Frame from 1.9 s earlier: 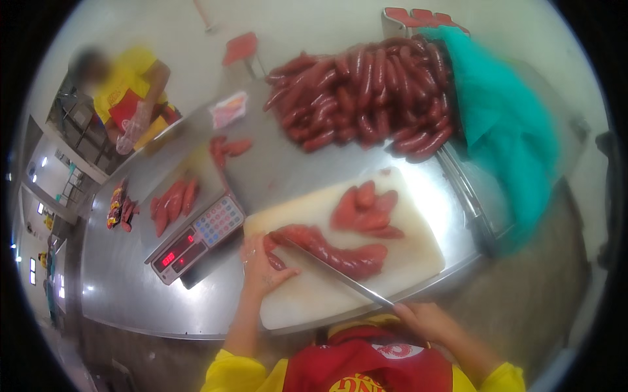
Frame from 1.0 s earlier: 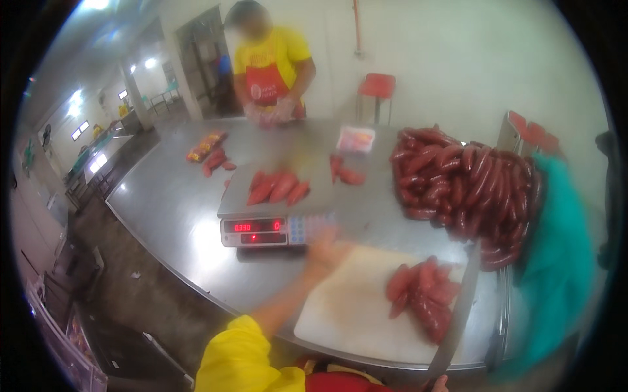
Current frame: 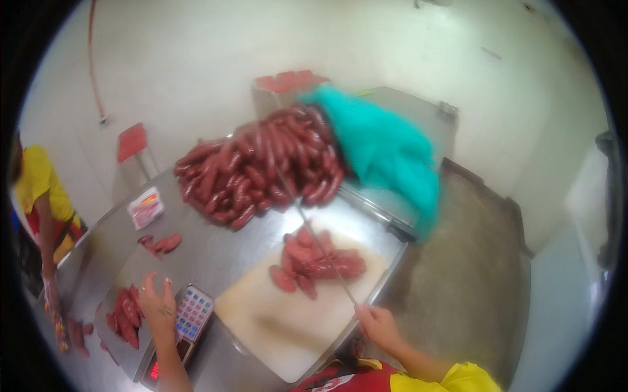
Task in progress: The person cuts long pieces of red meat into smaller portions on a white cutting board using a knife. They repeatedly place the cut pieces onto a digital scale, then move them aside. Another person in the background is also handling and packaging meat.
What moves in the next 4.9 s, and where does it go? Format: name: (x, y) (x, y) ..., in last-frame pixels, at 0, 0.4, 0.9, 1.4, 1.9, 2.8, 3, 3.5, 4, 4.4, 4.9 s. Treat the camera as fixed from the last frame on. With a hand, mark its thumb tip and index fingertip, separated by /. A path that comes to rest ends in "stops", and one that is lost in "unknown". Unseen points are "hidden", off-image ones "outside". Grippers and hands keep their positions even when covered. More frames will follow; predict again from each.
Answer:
large kitchen knife: (329, 260) (398, 230) (433, 233) (393, 272) (411, 266) (423, 243) (403, 271) (396, 274) (404, 256) (436, 216) (450, 215)
honing steel with black handle: (378, 214) (378, 214) (373, 219) (419, 231) (421, 236) (422, 246) (436, 244) (433, 243) (421, 245) (380, 247) (383, 219)
left hand: (165, 281)/(153, 275) (368, 268)/(368, 262) (383, 233)/(386, 235) (413, 287)/(397, 288) (409, 296)/(404, 290) (413, 295)/(402, 294) (420, 295)/(409, 293) (421, 293)/(410, 292) (413, 292)/(404, 293) (404, 270)/(401, 278) (367, 241)/(345, 233)
right hand: (356, 309)/(356, 321) (418, 273)/(417, 281) (453, 259)/(453, 264) (431, 273)/(435, 267) (440, 272)/(441, 269) (448, 262)/(445, 259) (439, 275)/(441, 271) (432, 276)/(434, 272) (432, 268)/(434, 265) (451, 247)/(451, 253) (458, 249)/(459, 256)

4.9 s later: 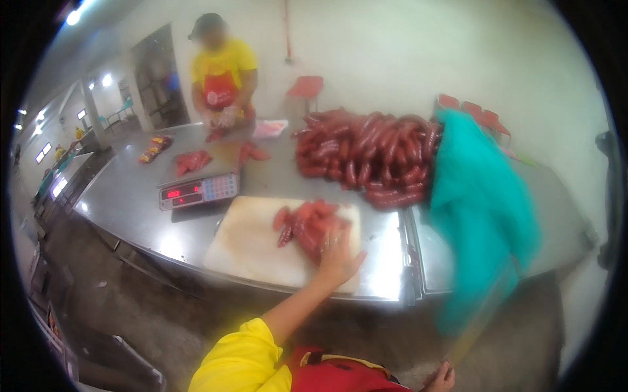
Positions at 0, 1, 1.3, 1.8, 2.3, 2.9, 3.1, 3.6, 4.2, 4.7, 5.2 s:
large kitchen knife: (478, 321) (436, 250) (365, 207) (311, 166) (241, 187) (268, 200) (271, 203) (275, 209) (230, 191) (222, 189) (230, 195)
bunch of red sausage slices: (192, 162) (192, 162) (192, 161) (193, 159) (195, 159) (196, 161) (198, 158) (186, 156) (150, 163) (145, 158) (148, 165)
left hand: (366, 253)/(353, 228) (230, 179)/(202, 168) (213, 167)/(186, 156) (193, 147)/(187, 148) (205, 147)/(206, 152) (217, 164)/(218, 154) (214, 160)/(214, 154) (188, 150)/(188, 150) (158, 165)/(156, 160) (189, 174)/(194, 170) (161, 161)/(161, 159)
right hand: (445, 363)/(438, 371) (399, 310)/(397, 316) (330, 268)/(327, 278) (289, 232)/(288, 242) (239, 210)/(240, 218) (258, 239)/(257, 244) (262, 245)/(262, 250) (263, 249)/(263, 253) (203, 222)/(205, 228) (190, 220)/(195, 227) (199, 228)/(200, 236)

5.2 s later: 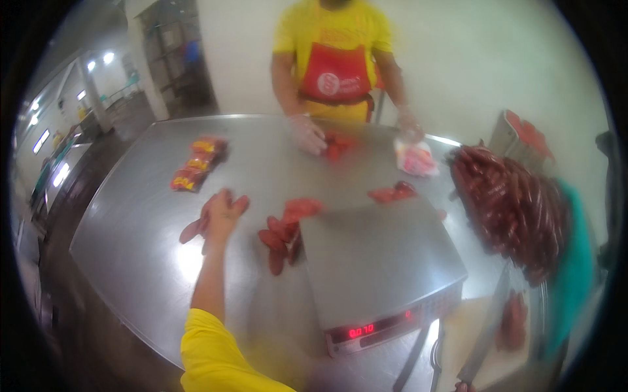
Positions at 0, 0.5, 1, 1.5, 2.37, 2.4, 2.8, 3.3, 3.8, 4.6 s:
large kitchen knife: (488, 328) (547, 332) (546, 342) (543, 328) (552, 331) (553, 331) (559, 342) (555, 335) (555, 326) (550, 332)
bunch of red sausage slices: (512, 325) (512, 325) (512, 325) (501, 318) (406, 269) (406, 269) (406, 269) (406, 269) (406, 269) (392, 256)
left hand: (234, 204)/(231, 198) (247, 194)/(241, 177) (494, 313)/(482, 302) (493, 314)/(493, 297) (456, 294)/(455, 262) (473, 302)/(477, 272) (507, 344)/(522, 329) (486, 284)/(498, 262) (487, 348)/(493, 340) (419, 277)/(413, 253)
right hand: (465, 382)/(456, 386) (505, 384)/(500, 384) (518, 379)/(514, 384) (523, 367)/(520, 369) (523, 374)/(520, 376) (524, 374)/(520, 377) (526, 379)/(523, 382) (526, 370)/(525, 371) (524, 368)/(522, 368) (520, 373)/(519, 373)

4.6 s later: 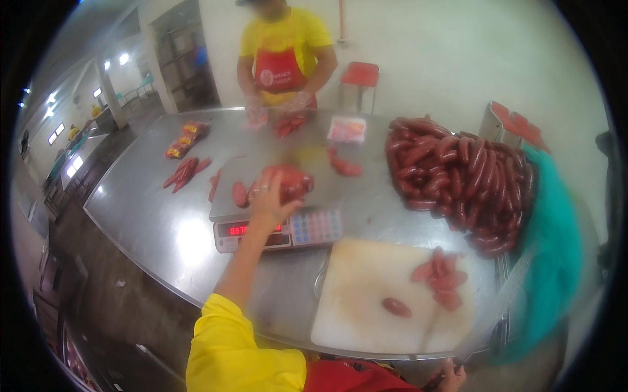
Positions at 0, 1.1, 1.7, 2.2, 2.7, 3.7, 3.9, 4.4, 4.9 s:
large kitchen knife: (496, 309) (491, 321) (401, 310) (371, 330) (368, 330) (412, 320) (422, 314) (432, 312) (433, 304)
partly cut red sausage piece: hidden (283, 207) (356, 279) (342, 276) (335, 281) (338, 284) (332, 279) (390, 294) (390, 294)
left hand: (294, 201)/(278, 173) (265, 213)/(272, 198) (335, 272)/(345, 271) (324, 268)/(337, 267) (331, 275)/(339, 277) (292, 223)/(291, 208) (357, 298)/(346, 267) (383, 280)/(368, 251) (258, 196)/(225, 169)
right hand: (448, 358)/(448, 360) (447, 364)/(446, 368) (410, 364)/(408, 371) (388, 374)/(396, 375) (392, 365)/(390, 380) (425, 375)/(419, 386) (430, 371)/(421, 381) (432, 369)/(422, 376) (426, 365)/(419, 371)

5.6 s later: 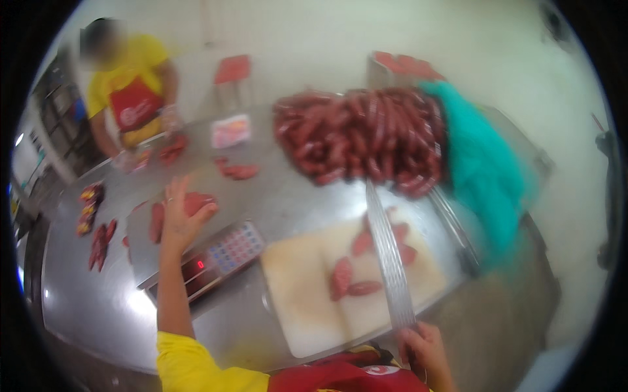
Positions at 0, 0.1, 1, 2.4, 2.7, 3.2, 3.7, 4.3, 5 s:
large kitchen knife: (391, 265) (422, 254) (469, 226) (458, 213) (449, 218) (450, 220) (460, 206) (419, 258) (401, 267)
long red sausage: hidden hidden hidden hidden hidden (331, 109) (355, 168) (372, 282) (372, 273)
small pile of red sausage slices: (385, 240) (385, 240) (397, 225) (301, 201) (298, 207) stops
left hand: (213, 209)/(184, 177) (244, 226)/(224, 195) (407, 279)/(413, 265) (345, 207)/(338, 203) (299, 201)/(292, 198) (335, 115)/(325, 111) (360, 184)/(351, 176) (363, 296)/(358, 277) (407, 277)/(408, 272)
right hand: (404, 331)/(401, 338) (420, 325)/(417, 332) (475, 276)/(471, 280) (466, 263)/(461, 266) (457, 266)/(454, 270) (455, 266)/(450, 269) (460, 256)/(457, 261) (460, 271)/(458, 278) (442, 265)/(447, 266)

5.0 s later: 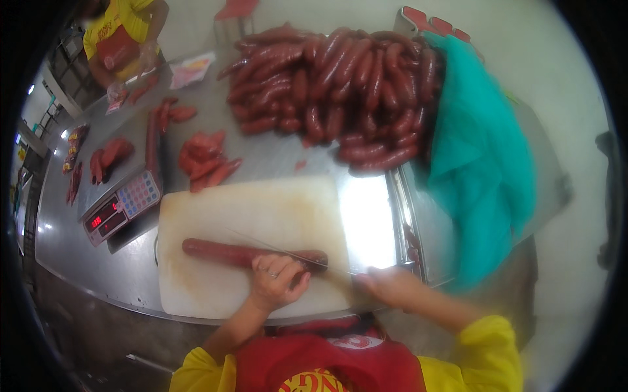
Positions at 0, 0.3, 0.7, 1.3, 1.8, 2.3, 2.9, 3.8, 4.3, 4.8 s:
large kitchen knife: (304, 260) (310, 264) (321, 267) (274, 250) (263, 251) (295, 274) (294, 284) (245, 254) (378, 265) (385, 255)
long red sausage: (253, 256) (255, 258) (264, 261) (286, 280) (250, 271) (211, 262) (192, 262) (194, 280) (207, 311) (207, 311)
handful of diagonal sausage slices: hidden (298, 248) (298, 248) (298, 248) (298, 248) (298, 248) (298, 248) (298, 248) (285, 246) (249, 165)
left hand: (304, 275)/(300, 272) (302, 276)/(297, 272) (298, 278)/(293, 273) (287, 277)/(284, 271) (287, 280)/(279, 272) (276, 278)/(266, 271) (264, 276)/(254, 268) (254, 272)/(242, 265) (301, 261)/(298, 232) (257, 176)/(252, 153)
right hand: (358, 281)/(374, 281) (361, 285)/(377, 286) (379, 300)/(392, 303) (322, 275)/(337, 279) (309, 282)/(326, 286) (346, 307)/(365, 311) (358, 321)/(378, 327) (273, 277)/(294, 286) (409, 320)/(396, 340) (406, 314)/(390, 333)

